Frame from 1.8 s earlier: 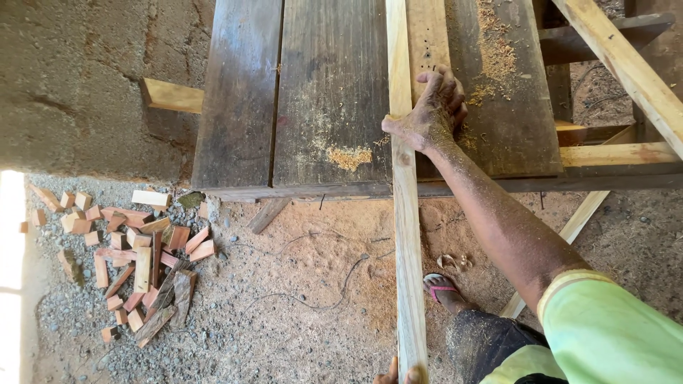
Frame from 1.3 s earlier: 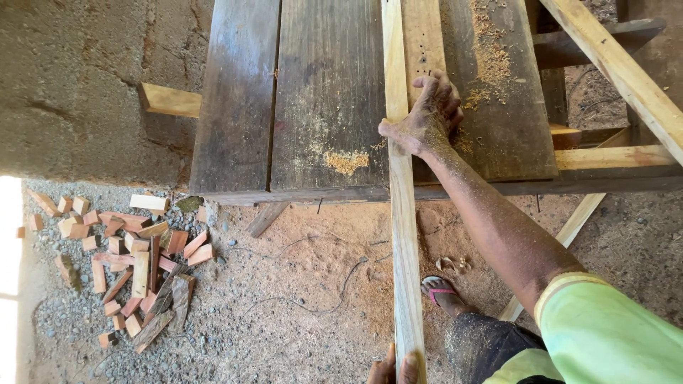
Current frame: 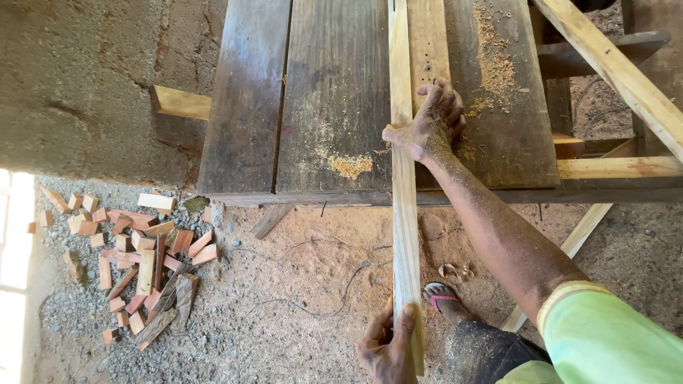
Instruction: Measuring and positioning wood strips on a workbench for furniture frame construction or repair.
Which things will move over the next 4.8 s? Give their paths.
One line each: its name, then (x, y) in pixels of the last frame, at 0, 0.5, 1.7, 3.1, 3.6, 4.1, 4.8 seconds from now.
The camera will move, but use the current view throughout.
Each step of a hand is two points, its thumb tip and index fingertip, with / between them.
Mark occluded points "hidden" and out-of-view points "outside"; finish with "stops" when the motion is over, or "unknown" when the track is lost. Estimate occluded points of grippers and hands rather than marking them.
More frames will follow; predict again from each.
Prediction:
long pale wood strip: (402, 149) (404, 124) (405, 100) (407, 74) (408, 67) (406, 64) (404, 60)
left hand: (405, 311)/(393, 298) (406, 293)/(397, 285) (409, 239)/(401, 235) (411, 185)/(404, 184) (414, 175)/(400, 171) (417, 218)/(415, 184) (415, 215)/(418, 172)
right hand: (391, 136)/(423, 91) (392, 134)/(424, 92) (392, 134)/(427, 92) (402, 136)/(428, 97) (400, 132)/(426, 94) (393, 127)/(425, 93) (395, 116)/(424, 89)

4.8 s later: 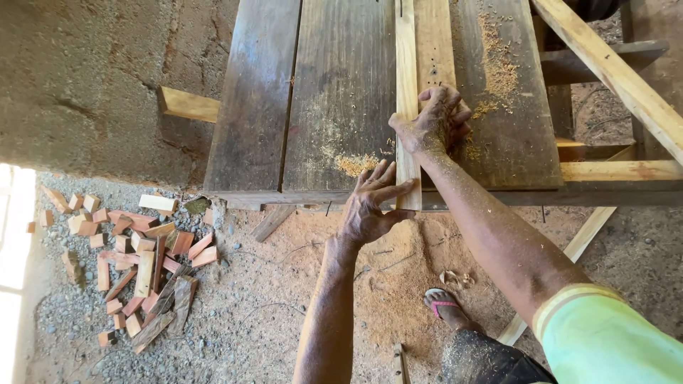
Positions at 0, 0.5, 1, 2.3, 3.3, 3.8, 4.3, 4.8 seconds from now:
long pale wood strip: (407, 69) (404, 64) (404, 60) (398, 59) (400, 62) (400, 64) (401, 47) (391, 67)
left hand: (413, 225)/(418, 182) (412, 213)/(415, 175) (409, 198)/(412, 163) (404, 175)/(403, 143) unknown
right hand: (396, 124)/(425, 99) (398, 123)/(427, 106) (423, 130)/(415, 114) (410, 181)/(414, 140) (409, 173)/(413, 142) (408, 170)/(412, 136) (407, 160)/(412, 127) (408, 162)/(411, 133)

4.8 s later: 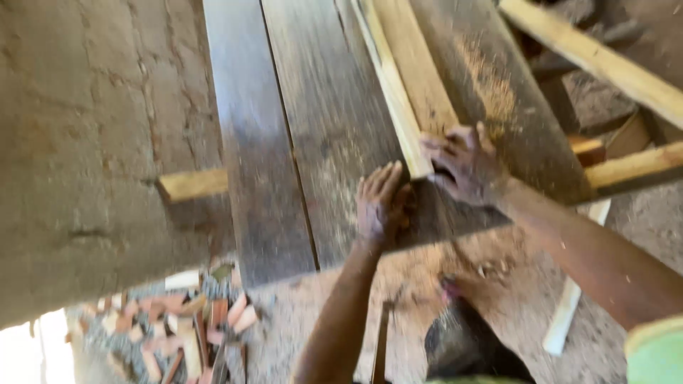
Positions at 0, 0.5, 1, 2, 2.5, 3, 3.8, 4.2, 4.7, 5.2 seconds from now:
long pale wood strip: (388, 77) (386, 65) (384, 57) (384, 45) (385, 41) (389, 59) (388, 77) stops
yellowish wooden stick with a nail: (603, 64) (603, 64) (603, 64) (603, 64) (635, 47) (597, 127) (513, 303) (508, 300) (507, 299) (503, 294)
left hand: (409, 179)/(398, 154) (406, 168)/(408, 149) (402, 166)/(408, 148) (399, 157)/(405, 139) (398, 153)/(406, 136) (397, 158)/(403, 140) (395, 157)/(401, 142) stops
right hand: (432, 166)/(427, 138) (428, 164)/(425, 134) (428, 161)/(425, 133) (633, 78)/(659, 68) (650, 84)/(664, 77) unknown

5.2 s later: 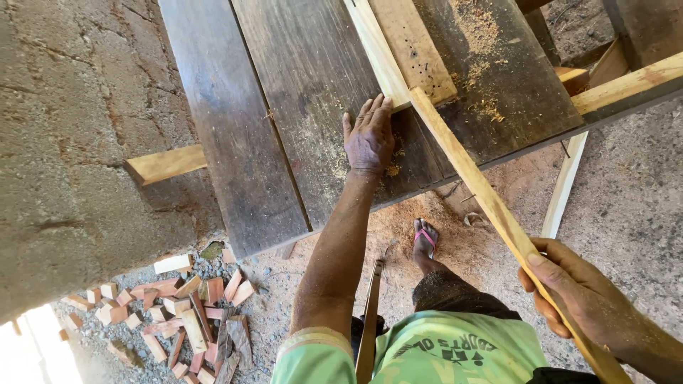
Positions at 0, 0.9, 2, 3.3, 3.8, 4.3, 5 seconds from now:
long pale wood strip: (371, 37) (368, 26) (363, 17) (360, 10) (356, 4) stops
yellowish wooden stick with a nail: (514, 235) (508, 228) (494, 214) (487, 194) (481, 183) (478, 176) (473, 161)
left hand: (385, 116)/(389, 100) (383, 111)/(386, 95) (375, 99)/(380, 84) (371, 84)/(375, 70) (367, 81)/(372, 65) (366, 68)/(369, 52) (363, 58)/(366, 44)
right hand: (539, 261)/(521, 253) (529, 250)/(512, 247) (514, 231)/(495, 230) (503, 207)/(486, 210) (498, 199)/(481, 202) (493, 187)/(477, 195) (486, 172)/(471, 180)

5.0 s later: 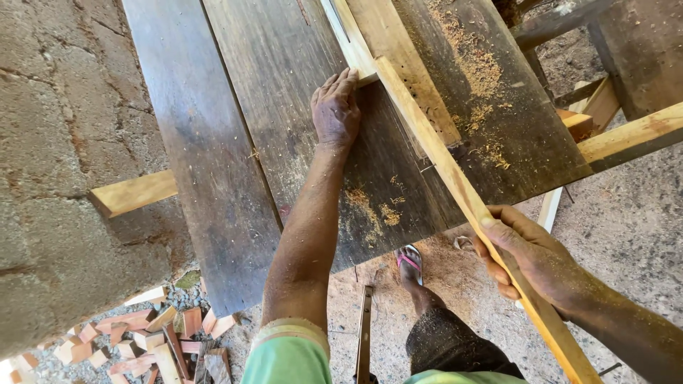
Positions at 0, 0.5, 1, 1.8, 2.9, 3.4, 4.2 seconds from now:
long pale wood strip: (345, 30) (345, 26) (340, 17) (342, 23) (341, 21) (308, 0) outside
yellowish wooden stick with a nail: (475, 208) (474, 204) (472, 199) (470, 192) (464, 184) (463, 145) (579, 177)
left hand: (351, 85)/(354, 70) (351, 81)/(353, 66) (351, 78)/(353, 65) (348, 71)/(350, 55) (345, 65)/(348, 52) (321, 73)/(321, 68) (316, 72)/(310, 60)
right hand: (488, 221)/(471, 224) (486, 216)/(470, 222) (483, 208)/(468, 218) (478, 197)/(466, 209) (471, 185)/(461, 197) (438, 106)/(434, 114) (594, 206)/(582, 203)

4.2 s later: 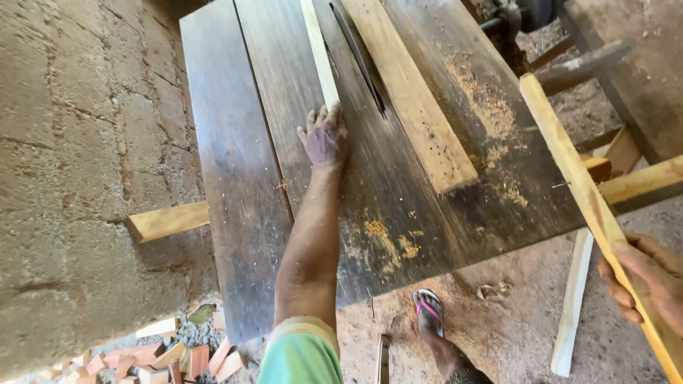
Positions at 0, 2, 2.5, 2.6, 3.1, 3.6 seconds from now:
long pale wood strip: (317, 43) outside hidden hidden hidden hidden
yellowish wooden stick with a nail: (600, 219) (566, 272) (568, 275) (563, 275) (483, 316) (592, 245)
left hand: (343, 116)/(338, 106) outside unknown
right hand: (619, 248)/(606, 246) (557, 320)/(572, 308) (557, 334)/(574, 305) (557, 332)/(572, 306) outside/(518, 356) (564, 366)/(551, 320)

